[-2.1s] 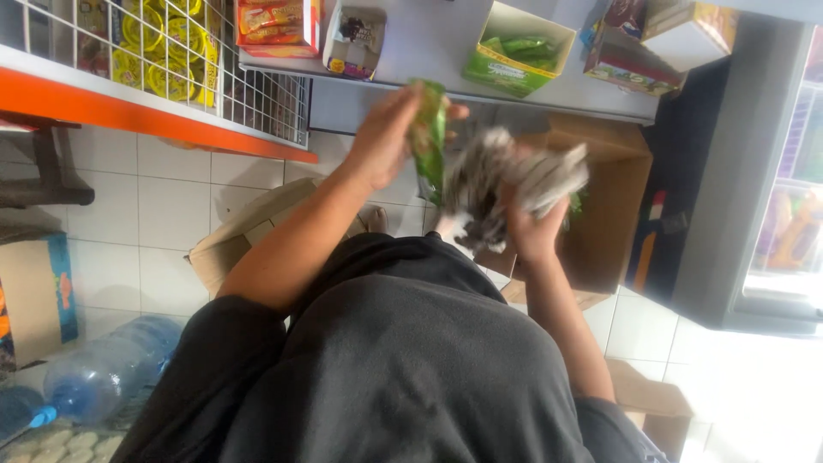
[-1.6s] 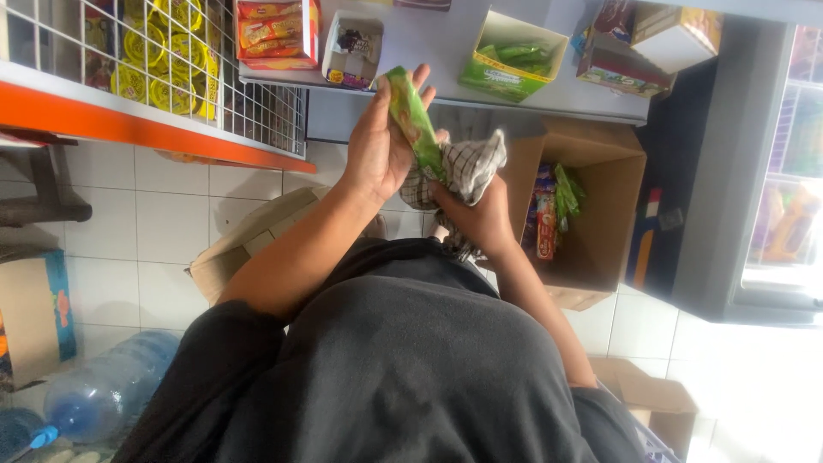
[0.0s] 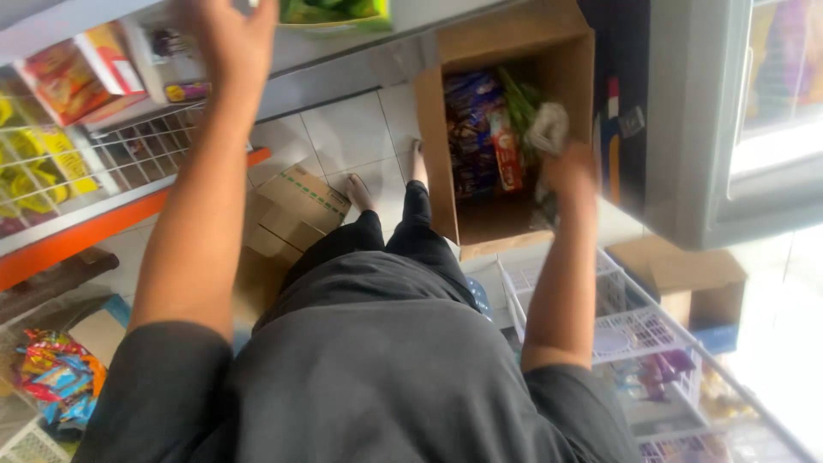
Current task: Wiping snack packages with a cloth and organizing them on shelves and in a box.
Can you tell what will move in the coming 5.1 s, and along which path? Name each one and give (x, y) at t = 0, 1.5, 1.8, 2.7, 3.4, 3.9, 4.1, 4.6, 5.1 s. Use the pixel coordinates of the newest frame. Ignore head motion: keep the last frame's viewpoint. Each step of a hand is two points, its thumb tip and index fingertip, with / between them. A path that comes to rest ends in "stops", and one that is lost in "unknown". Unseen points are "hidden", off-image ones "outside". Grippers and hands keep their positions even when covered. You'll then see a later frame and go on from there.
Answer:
checkered cloth: (547, 139) (411, 221) (226, 226) (281, 239) (521, 169) (484, 136) (458, 146) stops
green matcha display box: (334, 13) (334, 13) (334, 13) (334, 13) (334, 13) (334, 13) (334, 13) (336, 52) (296, 212)
green snack packet: hidden (296, 222) (227, 206) (172, 251) outside hidden hidden hidden hidden
left hand: outside (242, 185)/(282, 140) (185, 182)/(232, 138) (151, 228)/(167, 200) outside (272, 67)/(205, 8) (284, 86)/(211, 20) (304, 137)/(202, 48) (274, 244)/(251, 169)
right hand: (546, 156)/(556, 152) (392, 218)/(403, 184) (277, 253)/(218, 226) (270, 263)/(272, 239) (505, 152)/(520, 149) (482, 95)/(500, 80) (370, 38)/outside (377, 96)/(383, 36) (310, 281)/(307, 193)

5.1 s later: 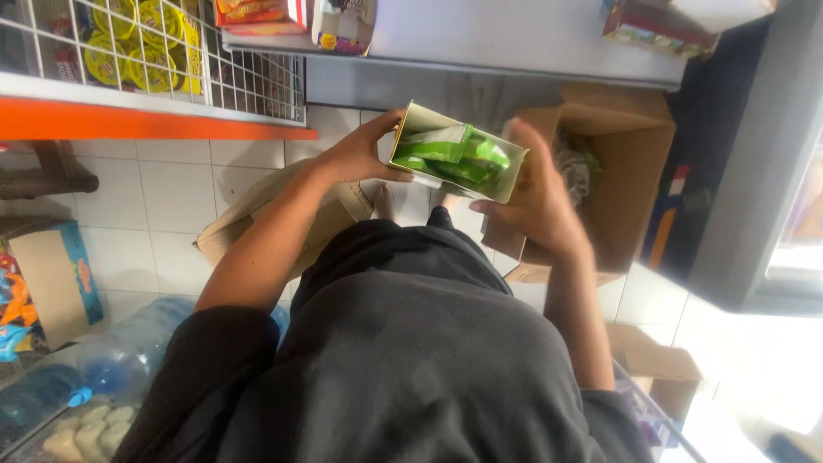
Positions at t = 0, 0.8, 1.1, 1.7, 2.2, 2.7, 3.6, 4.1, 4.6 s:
green matcha display box: (459, 153) (432, 178) (435, 185) (447, 189) (455, 180) (445, 185) (456, 197) (445, 193) (446, 188)
green snack packet: hidden hidden hidden hidden hidden hidden (455, 225) (481, 214) hidden
left hand: (409, 181)/(416, 112) (397, 213)/(409, 157) (400, 214)/(410, 149) (401, 216)/(408, 151) (401, 213)/(413, 153) (401, 213)/(416, 153) (401, 218)/(413, 154) (395, 221)/(414, 165) (413, 221)/(431, 149)
right hand: (476, 204)/(511, 128) (419, 181)/(433, 149) (455, 229)/(456, 185) (475, 205)/(492, 210) (487, 196)/(491, 198) (501, 205)/(505, 207) (484, 242)/(511, 238) (545, 199)/(540, 190) (462, 186)/(459, 170)

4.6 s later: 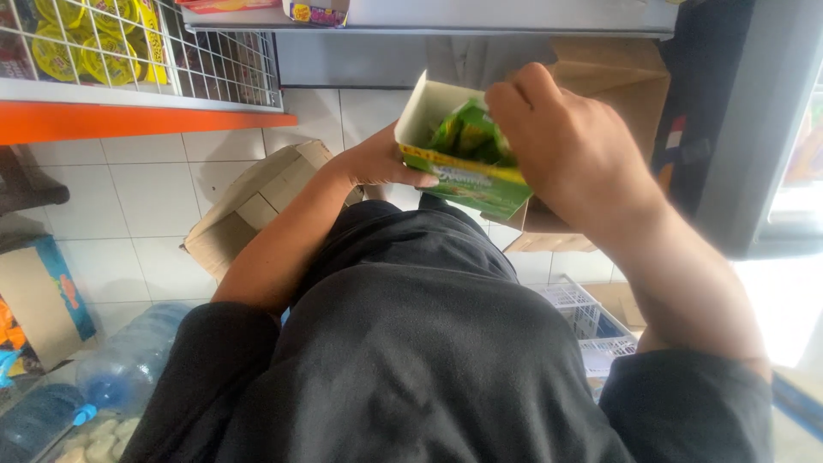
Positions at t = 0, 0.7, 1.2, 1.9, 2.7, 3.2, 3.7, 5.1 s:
green matcha display box: (463, 148) (474, 152) (476, 172) (480, 158) (456, 122) (512, 74) (515, 8) outside
left hand: (432, 185)/(443, 107) (446, 190)/(453, 114) (438, 199)/(436, 132) (443, 201)/(434, 121) (428, 112)/(452, 53) (429, 169)/outside outside outside
right hand: (502, 128)/(500, 109) (512, 131)/(521, 136) (526, 194)/(537, 202) (526, 183)/(555, 200) (490, 139)/(484, 83) (552, 104)/(520, 99) (514, 62)/(498, 40) (612, 113)/(627, 113)

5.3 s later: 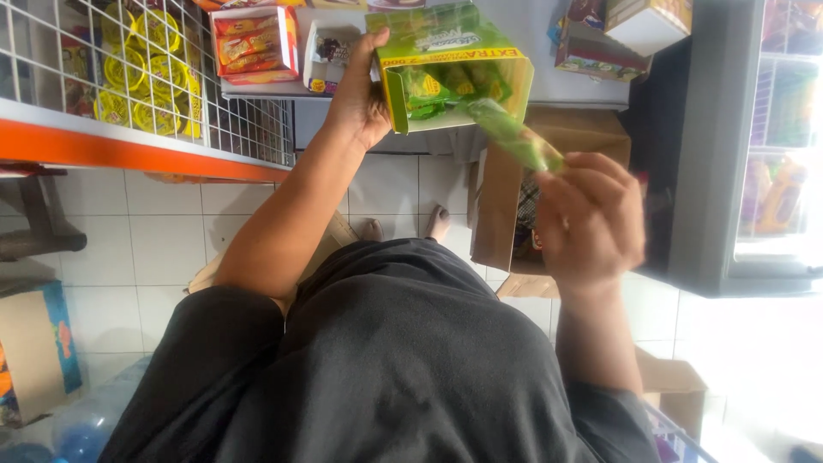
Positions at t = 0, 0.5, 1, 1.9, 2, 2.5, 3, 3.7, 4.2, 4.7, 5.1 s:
green matcha display box: (450, 69) (453, 73) (444, 71) (437, 71) (437, 69) (429, 68) (434, 61) (421, 55) (415, 51) (406, 59) (397, 38)
green snack packet: (517, 136) (496, 132) (466, 98) hidden hidden hidden hidden hidden hidden hidden hidden
bunch of green snack packets: hidden hidden hidden hidden hidden hidden hidden hidden (478, 78) (464, 67) (470, 53)
left hand: (380, 34)/(405, 46) (384, 37)/(417, 50) (376, 39)/(412, 47) (370, 46)/(398, 56) (369, 47)/(397, 57) (358, 35)/(399, 40) (366, 60)/(399, 53) (430, 85)/(342, 59) (406, 53)/(353, 48) (391, 39)/(363, 49) (399, 19)/(336, 26)
right hand: (548, 176)/(553, 182) (489, 172)/(501, 181) (458, 125)/(456, 109) (414, 118)/(415, 77) (420, 115)/(424, 82) (434, 113)/(422, 75) (523, 83)/(562, 43) (508, 85)/(489, 79) (473, 60)/(481, 64) (488, 50)/(495, 52) (505, 38)/(512, 39)

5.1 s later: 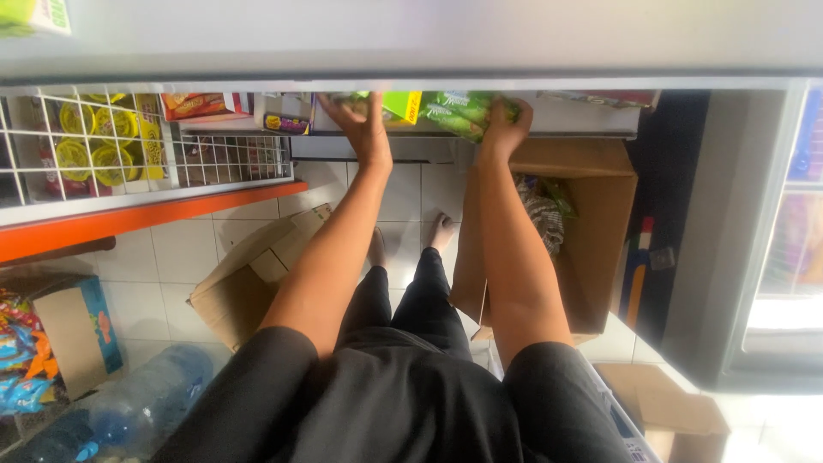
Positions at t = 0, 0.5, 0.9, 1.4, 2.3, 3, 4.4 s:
green matcha display box: (375, 107) (346, 109) (319, 121) (333, 132) (376, 146) (300, 155) (325, 178)
bunch of green snack packets: (460, 112) (462, 115) (470, 131) (436, 133) hidden hidden hidden
green snack packet: hidden (407, 120) (407, 120) (407, 120) (407, 120) (407, 120) (330, 254)
left hand: (374, 93)/(314, 94) (339, 99)/(293, 107) (308, 122)/(321, 114) (305, 166)/(343, 144) (329, 180)/(369, 167) (246, 187)/(295, 171) (261, 174)/(299, 197)
right hand: (497, 98)/(507, 96) (500, 101)/(509, 99) (496, 107)/(503, 104) (482, 111)/(492, 111) (404, 152)/(410, 132) (424, 125)/(431, 114) (338, 275)/(323, 240)

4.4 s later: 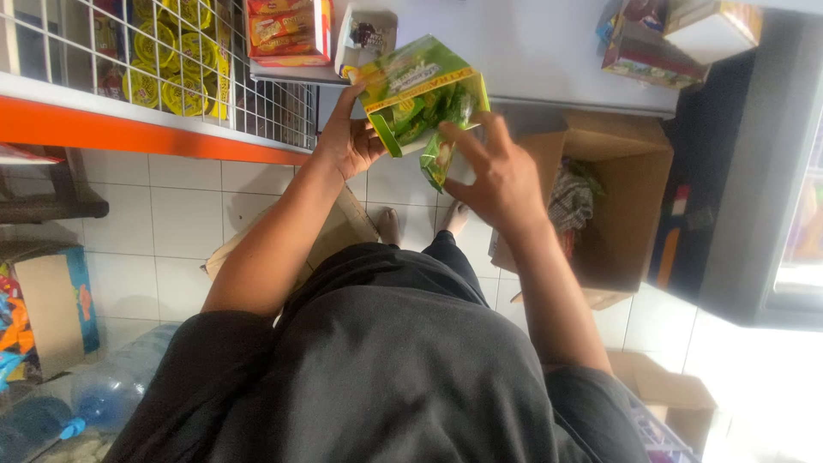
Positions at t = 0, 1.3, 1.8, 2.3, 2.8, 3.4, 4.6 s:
checkered cloth: (571, 199) (571, 199) (571, 199) (571, 199) (571, 199) (571, 199) (551, 179)
green matcha display box: (419, 93) (473, 112) (483, 91) (493, 92) (531, 73) (539, 119) hidden
green snack packet: (440, 152) (509, 137) hidden hidden hidden hidden hidden
left hand: (360, 80)/(387, 113) (420, 92)/(438, 130) (423, 85)/(453, 116) (435, 89)/(463, 116) (492, 122)/(509, 148) (491, 148)/(501, 77) (478, 24)/(466, 5)
right hand: (446, 173)/(446, 128) (525, 153)/(519, 147) (550, 141)/(542, 126) (563, 129)/(565, 111) (512, 140)/(581, 97) (554, 159)/(612, 87) (540, 194)/(578, 187)

